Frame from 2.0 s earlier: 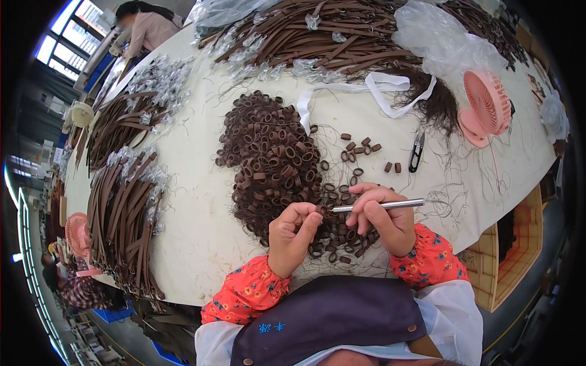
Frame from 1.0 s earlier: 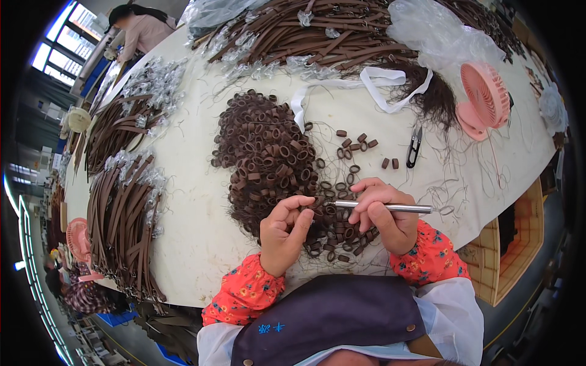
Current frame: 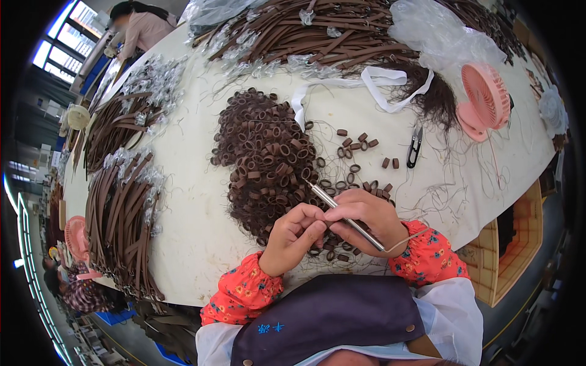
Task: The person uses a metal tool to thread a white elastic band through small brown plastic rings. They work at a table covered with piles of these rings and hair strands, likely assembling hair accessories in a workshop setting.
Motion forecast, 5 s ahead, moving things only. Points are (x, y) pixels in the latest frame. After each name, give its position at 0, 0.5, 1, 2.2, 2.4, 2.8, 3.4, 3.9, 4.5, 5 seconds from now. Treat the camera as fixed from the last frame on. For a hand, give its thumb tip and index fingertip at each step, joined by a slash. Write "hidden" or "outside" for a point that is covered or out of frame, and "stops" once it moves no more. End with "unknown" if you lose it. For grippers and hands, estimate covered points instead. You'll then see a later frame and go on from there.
silver pen-shaped metal tool: (347, 218) (351, 219) (375, 205) (345, 223) (354, 215) (371, 207) (359, 217) (357, 209) (380, 203) (374, 207)
small brown ring: (326, 221) (329, 219) (324, 220) (321, 218) (319, 220) (319, 221) (322, 221) (329, 212) (319, 208) (321, 210)
left hand: (320, 226)/(324, 216) (320, 221)/(324, 216) (312, 216)/(316, 213) (312, 215)/(315, 211) (308, 212)/(309, 209) (308, 213)/(308, 208) (310, 214)/(311, 209) (323, 219)/(326, 208) (312, 213)/(312, 212) (314, 214)/(314, 213)
right hand: (336, 226)/(332, 213) (338, 224)/(338, 214) (363, 205)/(348, 204) (330, 229)/(328, 213) (339, 219)/(336, 205) (358, 210)/(344, 214) (337, 226)/(336, 210) (339, 218)/(339, 193) (368, 202)/(354, 207) (362, 209)/(347, 211)

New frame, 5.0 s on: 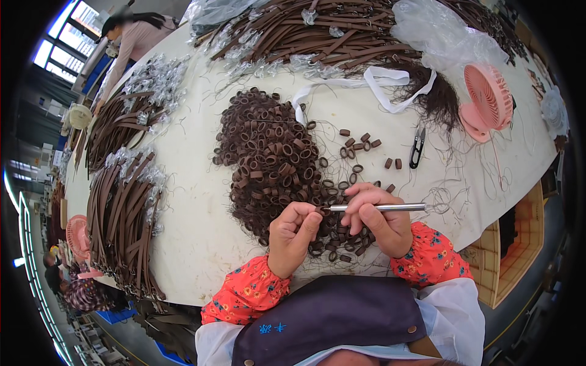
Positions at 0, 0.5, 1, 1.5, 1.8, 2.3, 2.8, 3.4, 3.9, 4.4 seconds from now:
silver pen-shaped metal tool: (376, 208) (377, 211) (393, 196) (391, 197) (389, 199) (357, 219) (348, 225) (360, 220) (354, 222) (379, 204)
small brown ring: (323, 210) (323, 210) (315, 217) (337, 168) stops
small brown ring: hidden hidden hidden hidden (323, 198) (331, 217) (325, 219) (334, 218) (329, 218) (328, 222)
left hand: (316, 214)/(316, 213) (315, 213)/(317, 210) (324, 222)/(335, 214) (324, 220)/(330, 209) (323, 214)/(327, 205) (326, 217)/(330, 214) (323, 215)/(324, 208) (330, 223)/(332, 209) (322, 219)/(327, 213) (316, 215)/(320, 214)
right hand: (364, 209)/(350, 211) (362, 212)/(351, 213) (384, 193)/(367, 194) (381, 195)/(365, 195) (380, 196)/(363, 196) (338, 225)/(337, 213) (334, 229)/(330, 220) (339, 222)/(341, 212) (337, 224)/(337, 216) (372, 202)/(357, 212)

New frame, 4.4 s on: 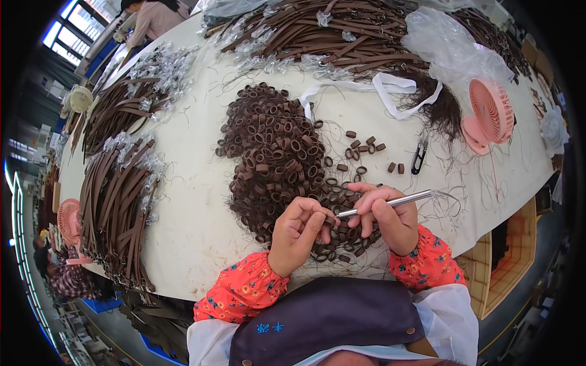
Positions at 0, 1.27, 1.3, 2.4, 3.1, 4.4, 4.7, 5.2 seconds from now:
silver pen-shaped metal tool: (384, 204) (365, 211) (370, 207) (351, 218) (362, 203) (377, 216) (390, 209) (395, 203)
small brown ring: (331, 221) (327, 219) (327, 219) (330, 218) (327, 212) (325, 210) (325, 204) hidden
left hand: (319, 213)/(323, 212) (316, 210)/(320, 209) (315, 210)/(319, 209) (318, 213)/(322, 210) (322, 216)/(324, 211) (320, 213)/(321, 208) (320, 213)/(320, 205) (330, 229)/(329, 220)
right hand: (377, 202)/(362, 211) (349, 214)/(346, 206) (357, 210)/(351, 204) (339, 226)/(340, 208) (349, 209)/(347, 190) (366, 216)/(355, 219) (377, 208)/(366, 212) (383, 200)/(370, 203)

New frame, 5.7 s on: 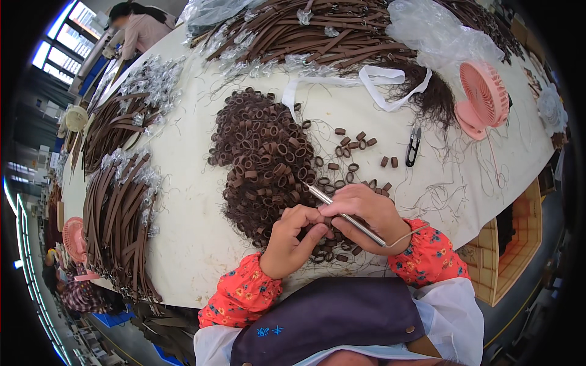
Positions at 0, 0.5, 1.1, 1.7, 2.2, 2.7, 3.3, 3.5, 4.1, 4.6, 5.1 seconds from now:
silver pen-shaped metal tool: (346, 216) (347, 221) (377, 200) (373, 204) (351, 219) (352, 222) (374, 202) (371, 204) (344, 220) (355, 204) (381, 202)
small brown ring: (326, 221) (325, 219) (323, 222) (323, 223) (324, 216) (327, 220) (323, 221) (323, 222) (322, 218) (326, 213) (318, 211)
left hand: (325, 230)/(324, 225) (319, 222)/(322, 217) (311, 216)/(313, 214) (312, 217)/(313, 214) (318, 218)/(319, 206) (318, 221)/(323, 215) (312, 215)/(316, 212) (312, 215)/(315, 213) (311, 215)/(316, 210) (321, 220)/(322, 211) (311, 213)/(312, 210)
right hand: (339, 219)/(332, 209) (335, 225)/(332, 216) (365, 202)/(350, 210) (360, 207)/(345, 215) (336, 222)/(334, 206) (336, 223)/(336, 211) (361, 204)/(348, 211) (359, 207)/(345, 214) (333, 224)/(329, 208) (336, 217)/(334, 191) (366, 203)/(355, 206)

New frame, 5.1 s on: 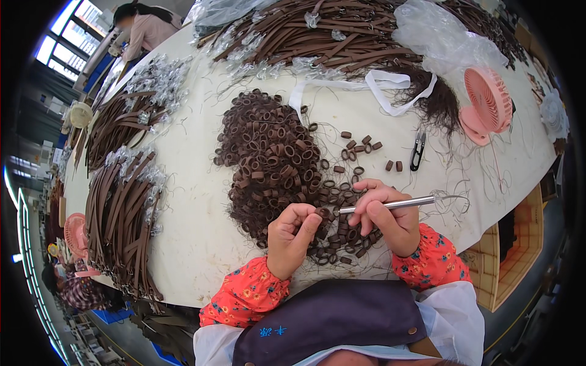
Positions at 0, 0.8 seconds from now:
silver pen-shaped metal tool: (386, 205) (376, 218)
right hand: (371, 206)/(360, 209) (360, 219)/(350, 221)

